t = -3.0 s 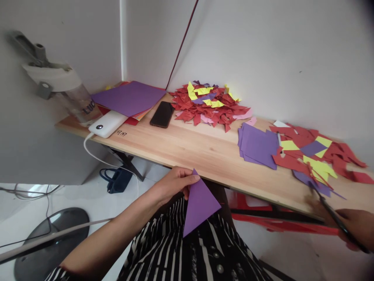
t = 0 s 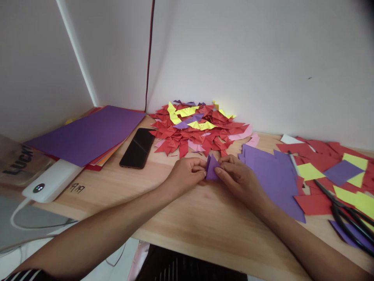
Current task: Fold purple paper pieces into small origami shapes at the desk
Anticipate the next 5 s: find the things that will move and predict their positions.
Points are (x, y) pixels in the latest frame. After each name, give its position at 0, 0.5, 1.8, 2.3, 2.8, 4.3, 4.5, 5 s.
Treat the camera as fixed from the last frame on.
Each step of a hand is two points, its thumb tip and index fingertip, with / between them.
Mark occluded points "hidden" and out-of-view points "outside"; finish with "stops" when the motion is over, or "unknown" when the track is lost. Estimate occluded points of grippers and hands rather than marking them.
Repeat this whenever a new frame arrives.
folded purple paper triangle: (212, 168) (212, 170) (215, 173) (220, 169) (217, 166) (209, 156) (215, 160) (216, 160)
left hand: (206, 177)/(214, 171) (205, 176)/(215, 172) (209, 175)/(213, 165) (215, 178)/(212, 181) (216, 177)/(212, 183) (212, 165)/(205, 171) (214, 170)/(207, 176) (215, 171)/(206, 177)
right hand: (217, 170)/(225, 181) (216, 171)/(226, 183) (217, 167)/(220, 176) (223, 163)/(226, 173) (215, 170)/(218, 175) (224, 166)/(221, 170) (217, 170)/(220, 178) (217, 171)/(216, 180)

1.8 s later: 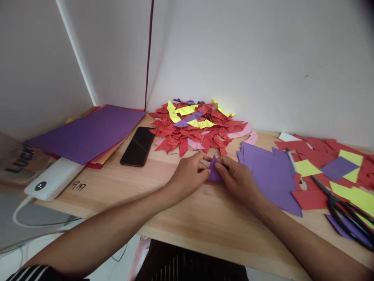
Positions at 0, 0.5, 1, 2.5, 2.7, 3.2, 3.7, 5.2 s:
folded purple paper triangle: (214, 170) (219, 166) (216, 163) (208, 153) (214, 157) stops
left hand: (209, 172)/(213, 162) (214, 174)/(211, 178) (216, 174)/(211, 179) (211, 162)/(204, 168) (214, 167)/(207, 172) (214, 168)/(206, 173) (212, 164)/(204, 171) (211, 165)/(204, 175)

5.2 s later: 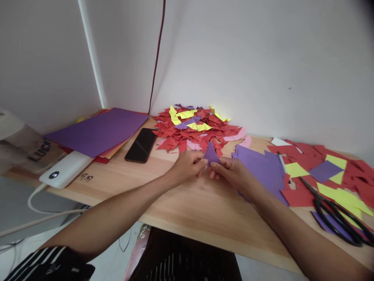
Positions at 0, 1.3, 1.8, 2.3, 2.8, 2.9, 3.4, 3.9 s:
folded purple paper triangle: (211, 155) (212, 156) (208, 153) (208, 152) (215, 156) (215, 156) (209, 153) (206, 148)
left hand: (207, 162)/(200, 171) (213, 166)/(211, 175) (208, 162)/(205, 169) (207, 160)/(206, 167) (214, 164)/(213, 175) (213, 164)/(211, 174) (207, 162)/(206, 168) (202, 154)/(200, 161)
right hand: (210, 163)/(211, 175) (209, 162)/(218, 176) (212, 157)/(219, 174) (215, 155)/(217, 171) (209, 161)/(218, 177) (208, 160)/(216, 177) (212, 157)/(216, 173) (210, 159)/(212, 174)

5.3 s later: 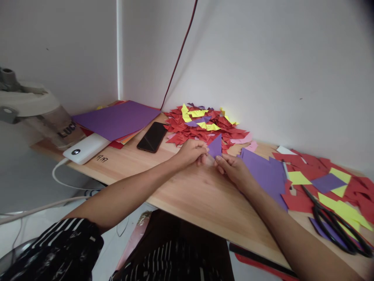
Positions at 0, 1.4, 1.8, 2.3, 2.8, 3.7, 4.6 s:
folded purple paper triangle: (216, 146) (222, 168) (216, 162) (210, 154) (220, 168) (212, 170) (212, 167)
left hand: (209, 150)/(207, 155) (218, 162)/(212, 167) (211, 155)/(209, 159) (207, 148)/(204, 151) (216, 163)/(210, 166) (218, 160)/(212, 163) (213, 156)/(207, 162)
right hand: (216, 157)/(216, 167) (215, 157)/(221, 171) (218, 154)/(227, 172) (222, 153)/(222, 168) (229, 149)/(224, 167) (213, 162)/(219, 175) (213, 158)/(221, 173)

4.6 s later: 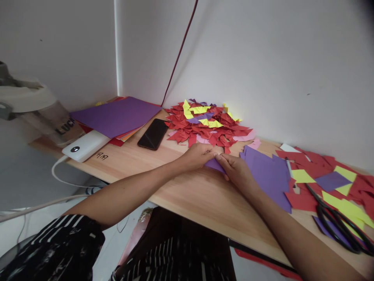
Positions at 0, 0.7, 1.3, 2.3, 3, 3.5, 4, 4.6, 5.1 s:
folded purple paper triangle: (214, 165) (213, 163) (209, 159) (209, 157) stops
left hand: (216, 154)/(209, 160) (217, 153)/(208, 158) (214, 149)/(204, 155) (212, 146)/(201, 152) stops

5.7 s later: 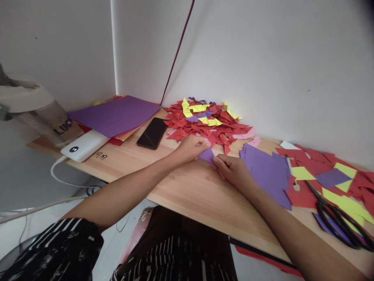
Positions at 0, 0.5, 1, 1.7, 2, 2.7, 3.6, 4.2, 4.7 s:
folded purple paper triangle: (207, 155) (207, 156) (207, 156) (208, 157) (211, 160) (214, 162) (215, 162) (227, 153) (229, 153)
left hand: (211, 145)/(201, 152) (211, 145)/(201, 152) (211, 144)/(201, 152) (211, 145)/(203, 153) (214, 150)/(208, 155) (215, 152)/(210, 158) (215, 153)/(208, 158) (220, 152)/(206, 158) (222, 154)/(209, 160)
right hand: (213, 159)/(220, 172) (213, 159)/(220, 172) (213, 159)/(220, 172) (215, 158)/(221, 172) (217, 157)/(218, 164) (218, 154)/(224, 167) (219, 155)/(219, 161) (234, 146)/(237, 158) (238, 145)/(239, 158)

